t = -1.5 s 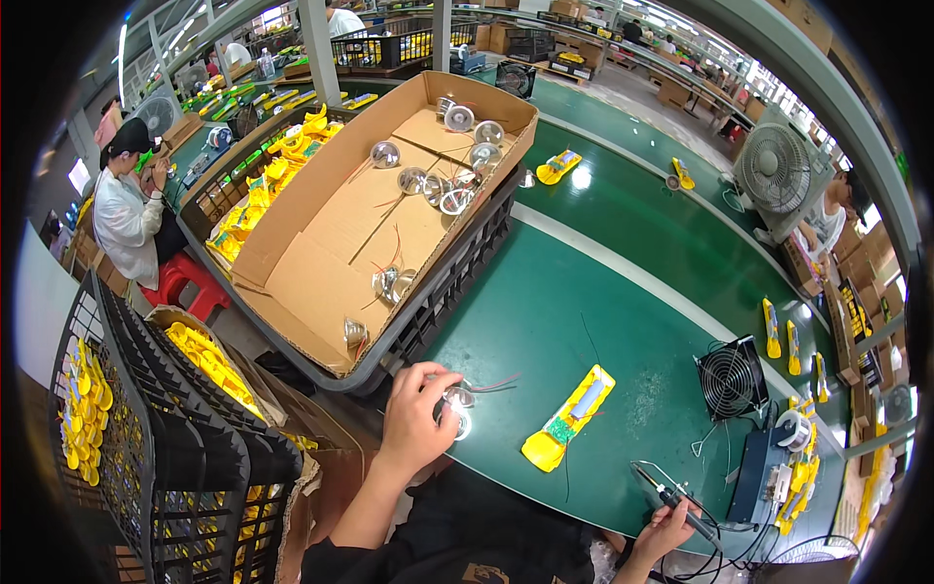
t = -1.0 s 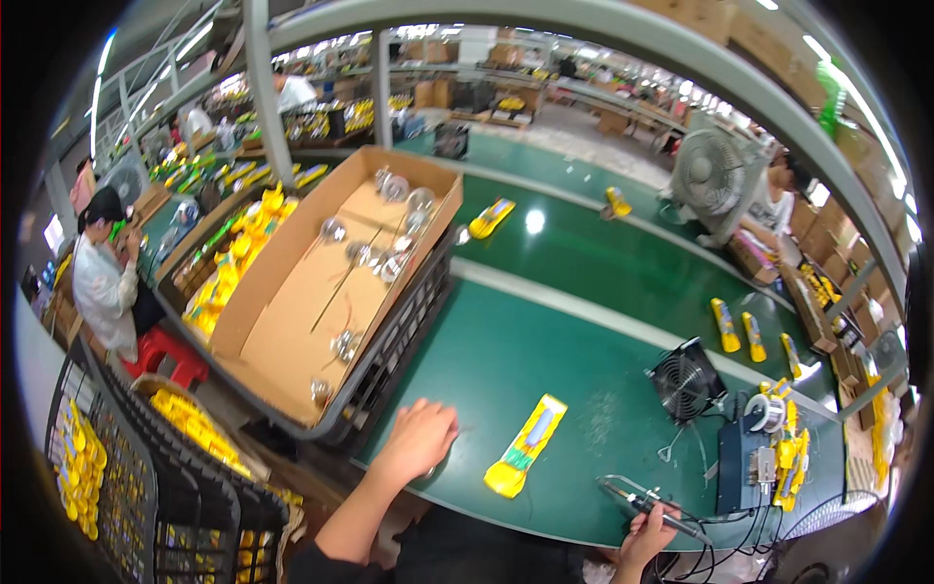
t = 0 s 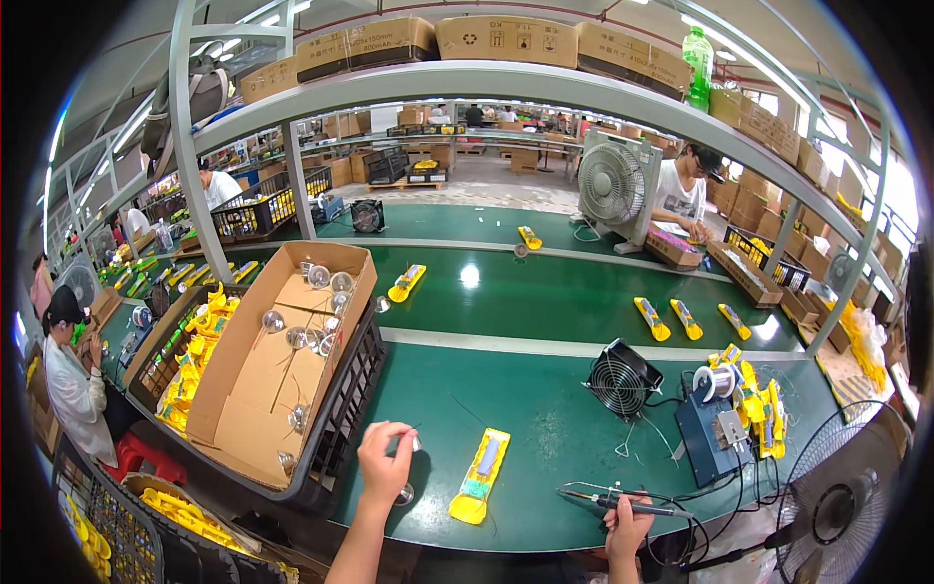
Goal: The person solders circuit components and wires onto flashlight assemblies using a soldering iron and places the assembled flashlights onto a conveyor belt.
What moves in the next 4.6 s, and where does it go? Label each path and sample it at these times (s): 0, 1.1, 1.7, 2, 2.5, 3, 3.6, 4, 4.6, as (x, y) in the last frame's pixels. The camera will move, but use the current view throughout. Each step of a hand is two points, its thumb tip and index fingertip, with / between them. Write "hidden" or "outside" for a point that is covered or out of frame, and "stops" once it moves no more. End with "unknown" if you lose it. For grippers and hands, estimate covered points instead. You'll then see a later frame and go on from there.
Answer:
soldering iron: (625, 504) (579, 498) (563, 497) (562, 498) (561, 498) (593, 500) (613, 496) (616, 496) (626, 497)
silver LED reflector with wires: (401, 442) (456, 530) (459, 533) (460, 533) (459, 534) (457, 535) (461, 528) (457, 531) (451, 535)
left hand: (412, 434)/(409, 433) (468, 514)/(463, 513) (473, 518)/(466, 516) (473, 518)/(467, 516) (473, 519)/(466, 517) (472, 517)/(465, 513) (470, 511)/(463, 505) (475, 509)/(469, 507) (470, 518)/(465, 513)
right hand: (625, 496)/(628, 496) (573, 494)/(580, 488) (551, 494)/(556, 509) (551, 494)/(557, 508) (552, 494)/(556, 509) (590, 500)/(601, 491) (609, 494)/(616, 488) (611, 493)/(618, 488) (619, 493)/(626, 488)

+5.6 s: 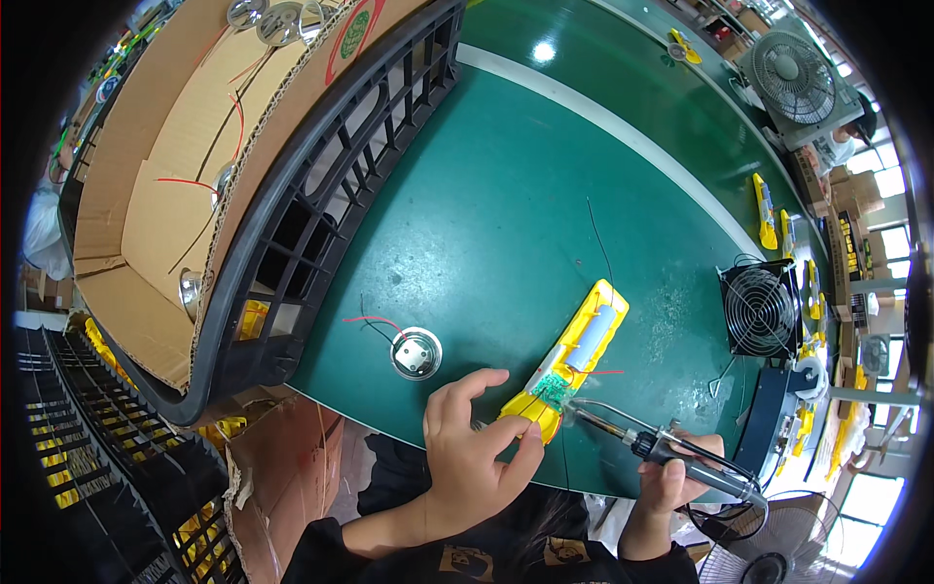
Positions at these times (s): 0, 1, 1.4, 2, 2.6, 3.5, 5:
soldering iron: (674, 457) (665, 452) (664, 452) (687, 460) (685, 470) (739, 518) (708, 411)
yellow flashlight body with circuit board: (571, 359) (571, 359) (571, 359) (571, 359) (571, 359) (579, 418) (562, 397)
silver LED reflector with wires: hidden hidden hidden hidden hidden (664, 343) (625, 419)
left hand: (530, 433)/(522, 430) (530, 430)/(522, 430) (531, 430)/(523, 430) (531, 426)/(523, 422) (520, 416)/(517, 412) (583, 407)/(588, 408) (562, 435)/(561, 431)
right hand: (678, 463)/(679, 441) (671, 451)/(654, 449) (667, 454)/(658, 440) (690, 461)/(691, 446) (688, 472)/(690, 454) (746, 522)/(748, 509) (714, 410)/(714, 390)

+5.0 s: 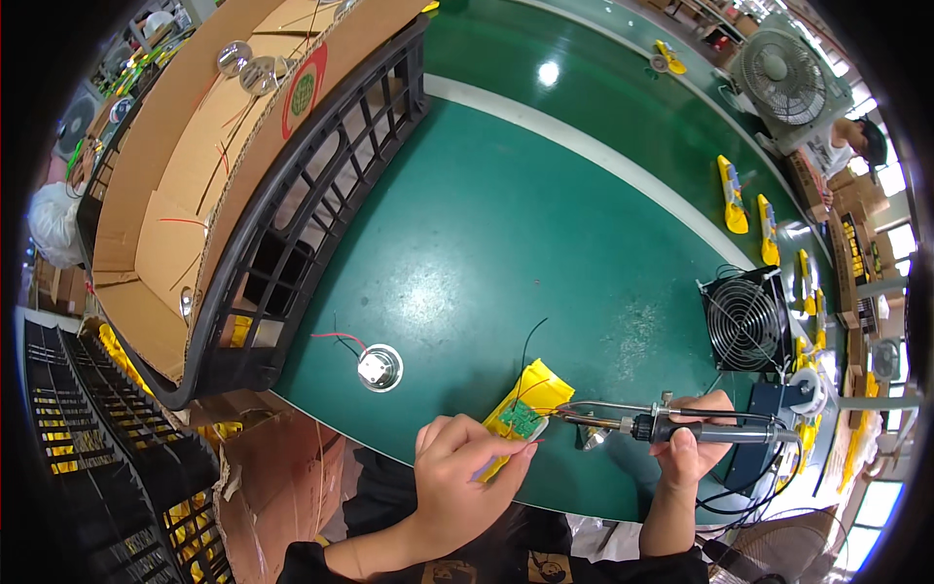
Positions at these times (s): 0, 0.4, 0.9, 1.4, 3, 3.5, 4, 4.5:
soldering iron: (674, 431) (659, 432) (649, 437) stops
left hand: (523, 452)/(520, 448) (513, 449)/(504, 452) (513, 448)/(507, 449) (513, 451)/(508, 449) (504, 445)/(500, 446) stops
right hand: (678, 430)/(683, 409) (658, 432)/(667, 411) (647, 438)/(657, 416) (643, 435)/(654, 417) (629, 434)/(636, 421) (629, 435)/(638, 421) (631, 438)/(638, 423) (639, 437)/(646, 419)

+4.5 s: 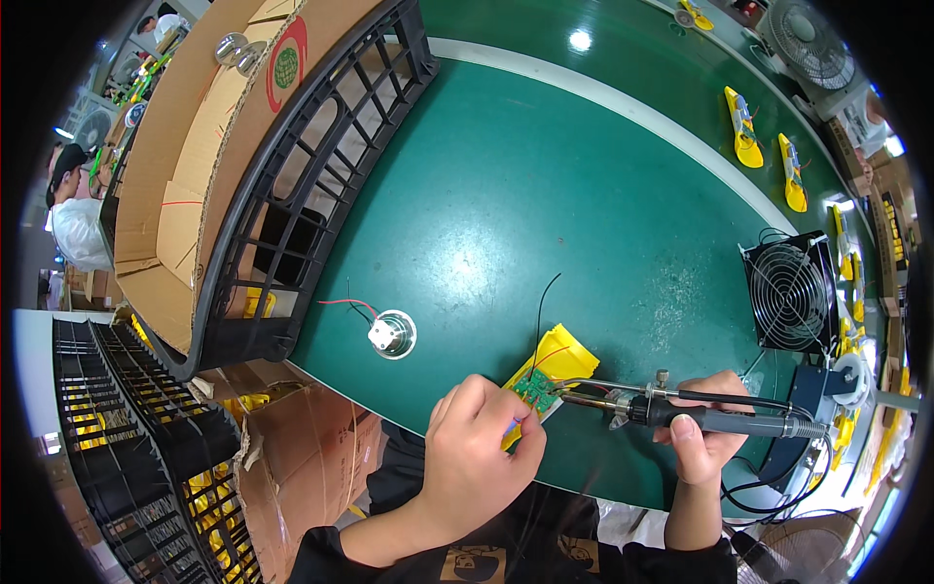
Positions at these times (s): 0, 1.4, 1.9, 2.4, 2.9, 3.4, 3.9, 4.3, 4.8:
soldering iron: (674, 416) (697, 398) (693, 398) (689, 396) (681, 408) (667, 408) (665, 407) (663, 406) (678, 405)
left hand: (525, 419)/(517, 422) (430, 482)/(441, 478) (442, 498)/(438, 480) (497, 425)/(495, 414) (511, 407)/(512, 398) (510, 410)/(506, 405) unknown
right hand: (669, 417)/(679, 397) (703, 394)/(706, 378) (700, 397)/(701, 376) (688, 395)/(695, 383) (677, 408)/(686, 391) (662, 407)/(671, 392) unknown

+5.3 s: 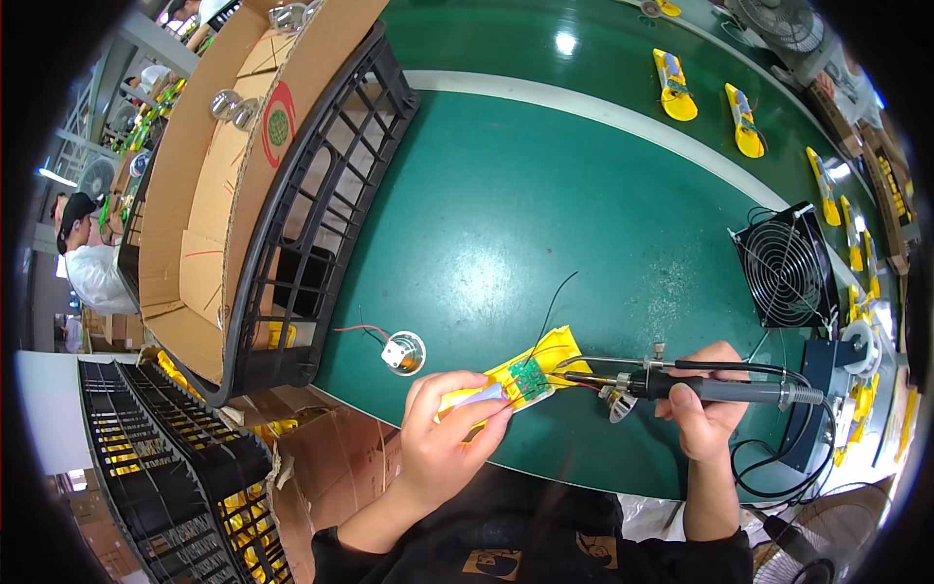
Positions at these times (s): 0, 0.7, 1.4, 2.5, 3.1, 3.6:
soldering iron: (674, 387) (723, 325) (705, 327) (748, 301) (739, 302) (748, 311)
yellow flashlight body with circuit board: (512, 383) (503, 374) (502, 16) (485, 28) stops
yellow flashlight body with circuit board: (673, 85) (673, 85) (673, 85) (594, 278) (559, 360) (552, 361)
silver LED reflector with wires: (619, 403) (615, 402) outside outside stops
left hand: (501, 411)/(498, 404) (486, 411)/(472, 371) (505, 30)/(483, 25) (538, 286)/(522, 285) (537, 385)/(521, 337) (503, 386)/(483, 346)
right hand: (669, 387)/(677, 373) (725, 321)/(728, 315) (688, 316)/(691, 310) (734, 277)/(730, 278) (724, 282)/(723, 285) (740, 293)/(737, 293)

